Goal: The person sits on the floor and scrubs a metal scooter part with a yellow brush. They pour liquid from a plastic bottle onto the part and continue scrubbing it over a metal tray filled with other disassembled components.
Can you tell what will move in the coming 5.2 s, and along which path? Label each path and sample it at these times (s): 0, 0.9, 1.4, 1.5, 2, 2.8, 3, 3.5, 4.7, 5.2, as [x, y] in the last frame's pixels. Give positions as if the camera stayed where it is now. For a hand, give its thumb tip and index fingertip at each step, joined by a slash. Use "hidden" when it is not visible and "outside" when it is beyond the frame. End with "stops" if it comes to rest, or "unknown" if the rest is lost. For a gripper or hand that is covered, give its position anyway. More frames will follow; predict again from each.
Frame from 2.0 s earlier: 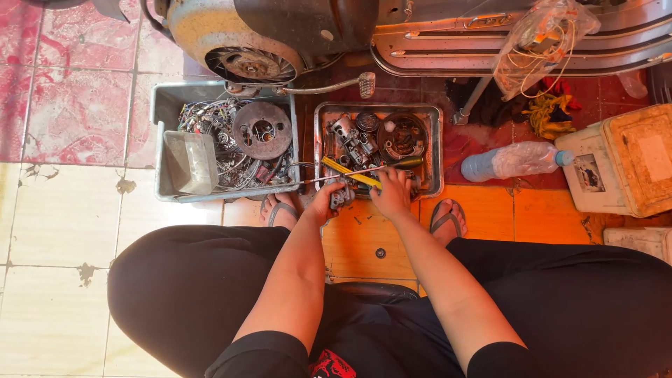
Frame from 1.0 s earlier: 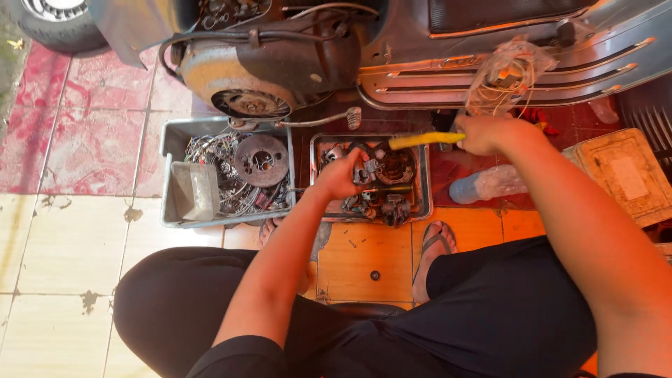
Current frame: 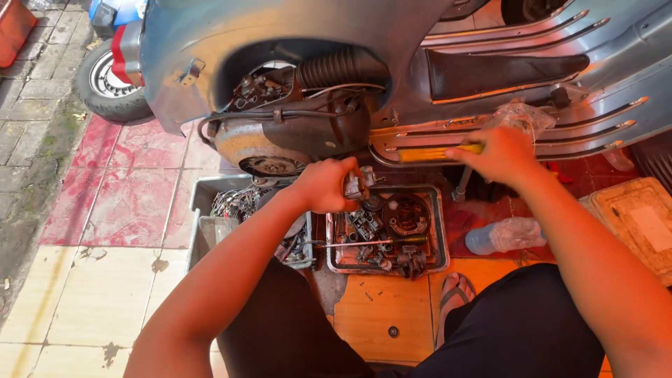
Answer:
yellow brush: [436, 153] [430, 150] [430, 158] [413, 176] [428, 175] [433, 165] [423, 179] [421, 166] [438, 150] [398, 179]
silver metal carburetor part: [357, 184] [356, 183] [357, 187] [357, 187] [355, 203] [356, 207] [360, 204] [359, 194] [360, 179] [355, 173]
left hand: [355, 205]/[355, 178] [362, 200]/[356, 188] [362, 208]/[358, 196] [361, 206]/[357, 194] [361, 226]/[357, 211] [360, 229]/[355, 215] [365, 225]/[358, 210] [354, 213]/[355, 185] [366, 194]/[359, 169] [353, 145]/[359, 150]
right hand: [453, 151]/[462, 144] [444, 153]/[454, 152] [445, 160]/[461, 156] [425, 176]/[440, 162] [440, 172]/[457, 162] [441, 168]/[463, 160] [432, 179]/[454, 165] [433, 168]/[453, 180] [446, 152]/[468, 169] [414, 188]/[419, 188]

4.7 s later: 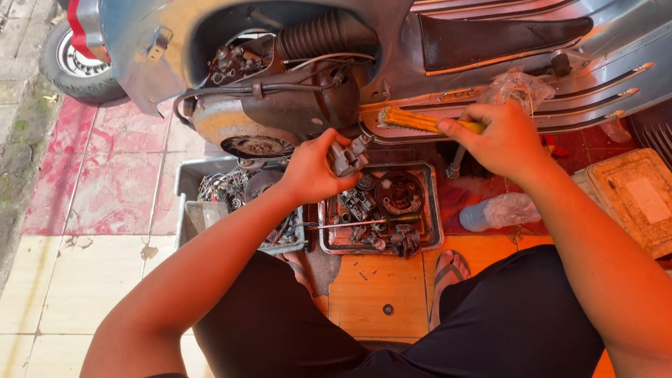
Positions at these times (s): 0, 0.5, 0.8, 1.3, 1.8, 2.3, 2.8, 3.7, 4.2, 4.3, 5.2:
yellow brush: [430, 123] [387, 155] [386, 157] [390, 164] [412, 151] [423, 153] [435, 134] [416, 123] [417, 152] [435, 134] [428, 137]
silver metal carburetor part: [348, 158] [341, 151] [343, 156] [346, 167] [355, 173] [359, 185] [352, 167] [352, 160] [355, 169] [357, 170] [355, 178]
left hand: [354, 174]/[346, 147] [337, 119]/[346, 126] [324, 115]/[320, 120] [325, 136]/[325, 131] [348, 141]/[342, 142] [361, 152]/[353, 150] [360, 161]/[350, 156] [362, 115]/[352, 120] [373, 191]/[355, 166] [375, 189]/[358, 170] [369, 205]/[354, 182]
right hand: [439, 125]/[463, 144] [405, 165]/[411, 165] [402, 161]/[417, 155] [410, 165]/[423, 158] [425, 153]/[443, 145] [439, 154]/[454, 144] [448, 139]/[460, 143] [430, 132]/[442, 127] [428, 157]/[444, 153] [447, 140]/[465, 133] [439, 142]/[457, 139]

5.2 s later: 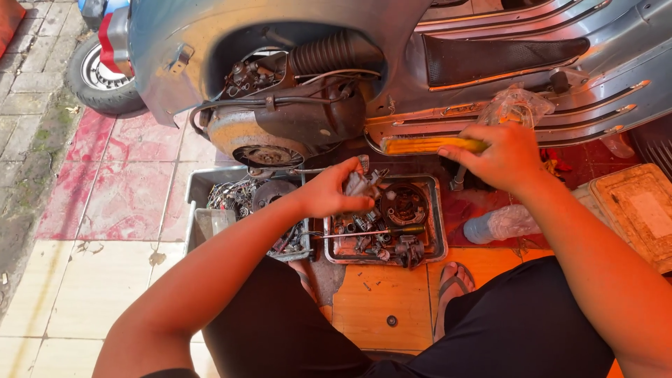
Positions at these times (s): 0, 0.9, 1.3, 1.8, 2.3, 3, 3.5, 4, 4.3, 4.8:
yellow brush: [430, 145] [437, 155] [431, 173] [369, 240] [373, 260] stops
silver metal carburetor part: [361, 185] [363, 185] [356, 187] [351, 212] [356, 209] [364, 204] [339, 175] [328, 176] [332, 179] [335, 181]
plastic bottle with blue cap: [506, 224] [506, 224] [506, 224] [506, 224] [506, 224] [505, 230] [454, 202] [414, 238] [406, 243] [418, 229]
left hand: [375, 210]/[360, 189] [354, 209]/[356, 180] [345, 203]/[351, 178] [340, 226]/[349, 201] [346, 224]/[356, 200] [355, 222]/[364, 196] [336, 197]/[332, 168] [325, 198]/[319, 170] [326, 198]/[323, 172] [328, 200]/[326, 173]
right hand: [442, 152]/[459, 149] [451, 160]/[466, 153] [445, 178]/[462, 176] [390, 241]/[389, 235] [406, 223]/[408, 224] [515, 217]/[538, 214] [521, 160]/[545, 156] [484, 193]/[476, 187] [382, 217]/[391, 191] [459, 213]/[449, 204]

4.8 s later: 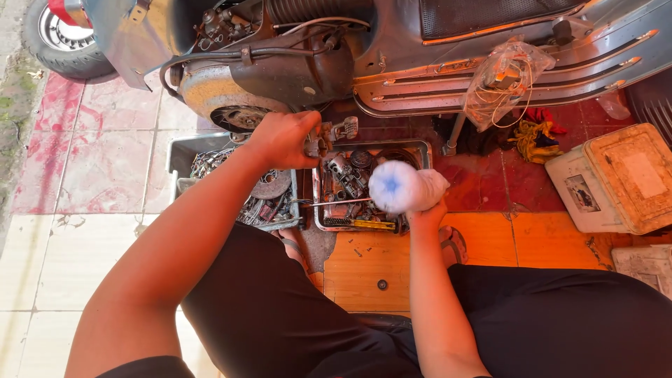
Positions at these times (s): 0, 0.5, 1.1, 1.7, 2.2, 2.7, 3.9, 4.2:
silver metal carburetor part: [320, 140] [323, 139] [322, 137] [335, 159] [333, 160] [329, 161] [325, 158] [321, 157]
plastic bottle with blue cap: [408, 188] [410, 179] [416, 190] [367, 218] [368, 215] [368, 216] [364, 203] [361, 205]
left hand: [314, 161]/[310, 131] [315, 161]/[313, 132] [318, 158]/[314, 129] [323, 175]/[331, 146] [319, 174]/[330, 146] [315, 174]/[327, 146] [325, 184]/[322, 154] [322, 184]/[322, 165]
right hand: [451, 174]/[441, 166] [434, 147]/[455, 130] [484, 157]/[487, 141] [353, 186]/[361, 168] [354, 182]/[362, 171] [351, 185]/[360, 175] [356, 188]/[364, 169] [357, 184]/[363, 167]

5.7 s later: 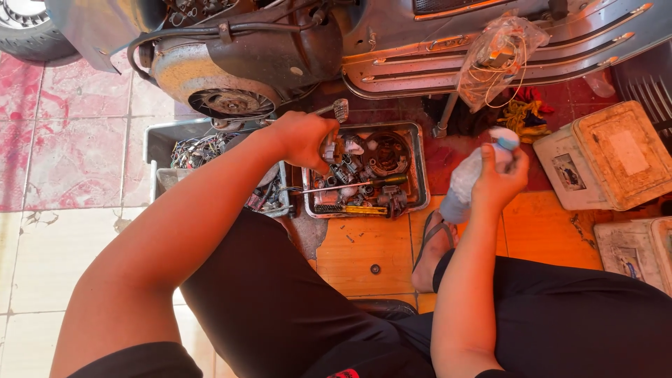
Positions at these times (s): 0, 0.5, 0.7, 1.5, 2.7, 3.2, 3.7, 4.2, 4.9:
yellow brush: [354, 210] [354, 210] [354, 210] [310, 223] [359, 42] [344, 83] [394, 57] [404, 57] [394, 60]
silver metal carburetor part: [333, 148] [334, 157] [335, 160] [302, 173] [319, 137] [324, 134] [327, 128] [333, 136] [331, 128]
left hand: [327, 175]/[329, 142] [324, 180]/[330, 151] [324, 182]/[332, 154] [295, 198]/[299, 165] [317, 147]/[323, 135] [333, 161]/[325, 135] [332, 155]/[322, 131] [339, 155]/[331, 143] [339, 147]/[330, 132]
right hand: [481, 145]/[511, 147] [480, 163]/[504, 174] [477, 174]/[500, 191] [355, 220]/[355, 210] [386, 96]/[385, 87] [411, 116]/[413, 112] [422, 110]/[428, 101] [427, 102]/[438, 99] [405, 111]/[418, 111]

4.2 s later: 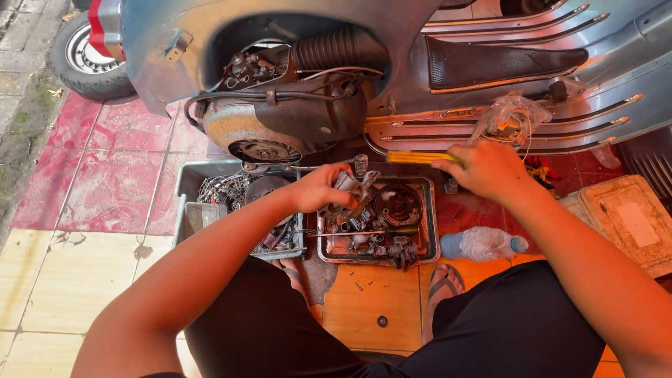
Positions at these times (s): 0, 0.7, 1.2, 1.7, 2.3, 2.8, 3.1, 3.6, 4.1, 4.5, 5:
yellow brush: [423, 158] [409, 166] [414, 168] [417, 166] [428, 162] [435, 174] [434, 178] [429, 181] [425, 183] [434, 170] [420, 166]
silver metal carburetor part: [354, 188] [354, 181] [355, 181] [359, 180] [362, 175] [365, 185] [363, 188] [361, 187] [362, 186] [363, 183] [363, 179]
left hand: [358, 205]/[351, 193] [359, 198]/[352, 184] [362, 194]/[353, 182] [366, 196]/[358, 182] [370, 201]/[354, 172] [355, 209]/[356, 177] [354, 211]/[357, 184] [352, 201]/[356, 181] [351, 200]/[356, 177] stops
right hand: [439, 166]/[448, 163] [419, 172]/[430, 172] [418, 172]/[428, 169] [425, 172]/[434, 170] [432, 166]/[446, 165] [439, 176]/[450, 170] [437, 178]/[446, 169] [432, 184]/[440, 179] [429, 188]/[435, 178] [442, 174]/[451, 163] [425, 173]/[434, 161]

